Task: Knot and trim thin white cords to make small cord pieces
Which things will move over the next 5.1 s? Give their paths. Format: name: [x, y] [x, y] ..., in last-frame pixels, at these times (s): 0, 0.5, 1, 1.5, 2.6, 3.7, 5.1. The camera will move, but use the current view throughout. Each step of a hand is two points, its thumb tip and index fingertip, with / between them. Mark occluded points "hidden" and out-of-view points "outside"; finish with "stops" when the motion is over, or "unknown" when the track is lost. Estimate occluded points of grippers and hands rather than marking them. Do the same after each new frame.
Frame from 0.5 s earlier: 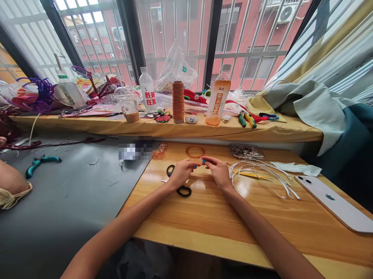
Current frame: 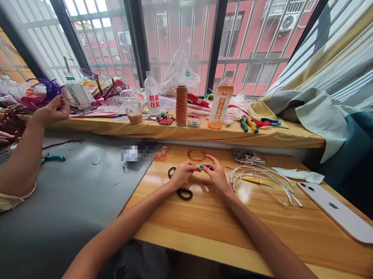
left hand: [192, 170]/[201, 171] [194, 165]/[197, 162] [192, 164]/[195, 162] [193, 172]/[201, 173] [192, 166]/[194, 165] [193, 163]/[196, 161] [197, 168]/[199, 168]
right hand: [202, 164]/[204, 154] [197, 171]/[195, 169] [195, 171]/[195, 169] [203, 166]/[205, 167] [197, 172]/[196, 172] [191, 173]/[192, 173] [201, 166]/[204, 158]

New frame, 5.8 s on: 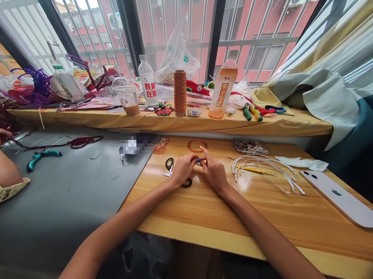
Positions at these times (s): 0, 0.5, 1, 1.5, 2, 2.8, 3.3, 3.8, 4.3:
left hand: [198, 159]/[201, 159] [195, 157]/[198, 158] [198, 160]/[199, 161] [197, 159]/[200, 159] [197, 158]/[199, 158] [198, 159]/[202, 157] [199, 158]/[201, 151] [197, 158]/[199, 158] [198, 159]/[201, 159]
right hand: [201, 161]/[200, 146] [199, 161]/[195, 163] [201, 160]/[199, 163] [202, 158]/[201, 161] [201, 160]/[197, 161] [204, 159]/[198, 158] [203, 159]/[196, 159] [201, 159]/[195, 160] [202, 158]/[198, 160]

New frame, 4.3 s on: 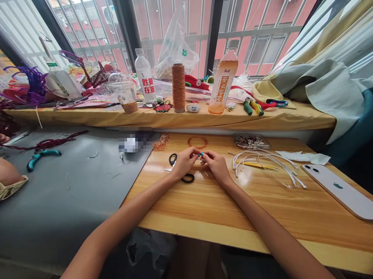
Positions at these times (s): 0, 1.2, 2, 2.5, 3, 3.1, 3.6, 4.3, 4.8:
small white cord piece: [200, 157] [199, 158] [197, 158] [197, 156] [199, 156] [198, 156] [192, 150] [198, 154] [211, 148]
left hand: [198, 155]/[201, 156] [200, 155]/[200, 154] [198, 157]/[201, 159] [199, 156]/[197, 158] [197, 154]/[194, 156] [196, 153]/[193, 155] [191, 149]/[189, 150] [197, 151]/[196, 152] [194, 146]/[195, 149]
right hand: [203, 154]/[199, 156] [202, 155]/[198, 155] [199, 160]/[199, 160] [202, 156]/[200, 157] [206, 154]/[205, 158] [207, 153]/[206, 157] [206, 150]/[203, 148] [199, 157]/[199, 162] [212, 149]/[213, 152]

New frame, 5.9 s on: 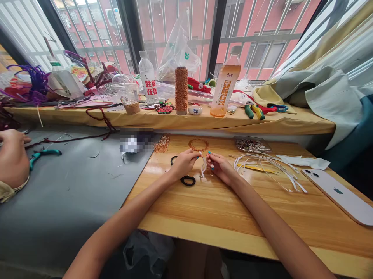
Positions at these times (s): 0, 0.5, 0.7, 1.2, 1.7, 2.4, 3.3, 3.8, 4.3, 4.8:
small white cord piece: [204, 164] [210, 164] [206, 160] [200, 157] [196, 157] [198, 159] [207, 153] [202, 148] [207, 154] [202, 158]
left hand: [198, 157]/[203, 156] [201, 160]/[205, 160] [202, 157]/[203, 159] [197, 153]/[200, 153] [195, 148]/[199, 148] [196, 151]/[198, 152] [204, 157]/[205, 160] [198, 156]/[196, 154] [202, 156]/[202, 150] [201, 157]/[202, 154]
right hand: [208, 155]/[208, 158] [211, 152]/[212, 153] [212, 153]/[214, 153] [208, 155]/[209, 153] [211, 151]/[212, 150] [210, 153]/[209, 157] [219, 149]/[221, 155] [203, 158]/[197, 156] [208, 154]/[204, 156] [205, 159]/[199, 161]

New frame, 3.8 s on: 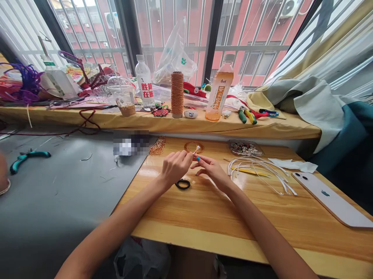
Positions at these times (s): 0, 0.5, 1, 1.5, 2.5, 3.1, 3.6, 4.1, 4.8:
small white cord piece: [196, 151] [201, 157] [196, 161] [196, 163] [198, 165] [198, 171] [192, 156] [187, 131] [190, 137]
left hand: [192, 159]/[191, 157] [196, 159]/[196, 153] [195, 160]/[196, 157] [194, 160]/[194, 155] [193, 156]/[195, 150] [196, 159]/[197, 162] [187, 149]/[188, 152] [176, 138]/[177, 136] [178, 139]/[179, 139]
right hand: [197, 161]/[191, 159] [202, 157]/[199, 159] [199, 162]/[194, 164] [198, 163]/[194, 165] [200, 161]/[196, 165] [197, 164]/[193, 168] [197, 163]/[196, 156] [180, 179]/[182, 176] [178, 182]/[173, 167]

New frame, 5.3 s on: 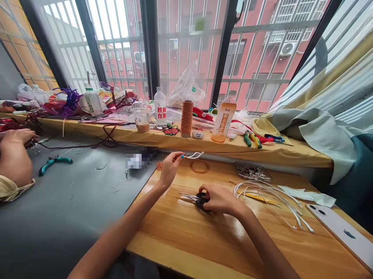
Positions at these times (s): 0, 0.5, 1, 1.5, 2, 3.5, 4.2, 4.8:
small white cord piece: [194, 156] [192, 163] [193, 167] stops
black-handled scissors: [197, 199] [200, 180] [199, 181] [199, 181] [201, 181] [199, 185] stops
left hand: [182, 157]/[184, 155] [182, 157]/[186, 153] [186, 160]/[191, 158] [187, 162]/[193, 159] [185, 160]/[190, 159] [188, 163]/[192, 161] [189, 163]/[192, 162] [184, 161]/[188, 159]
right hand: [206, 204]/[200, 195] [196, 183]/[192, 179] [195, 182]/[194, 188] [195, 181]/[196, 188] [196, 181]/[198, 187] [195, 182]/[197, 191] [197, 181]/[194, 188] [197, 183]/[196, 183]

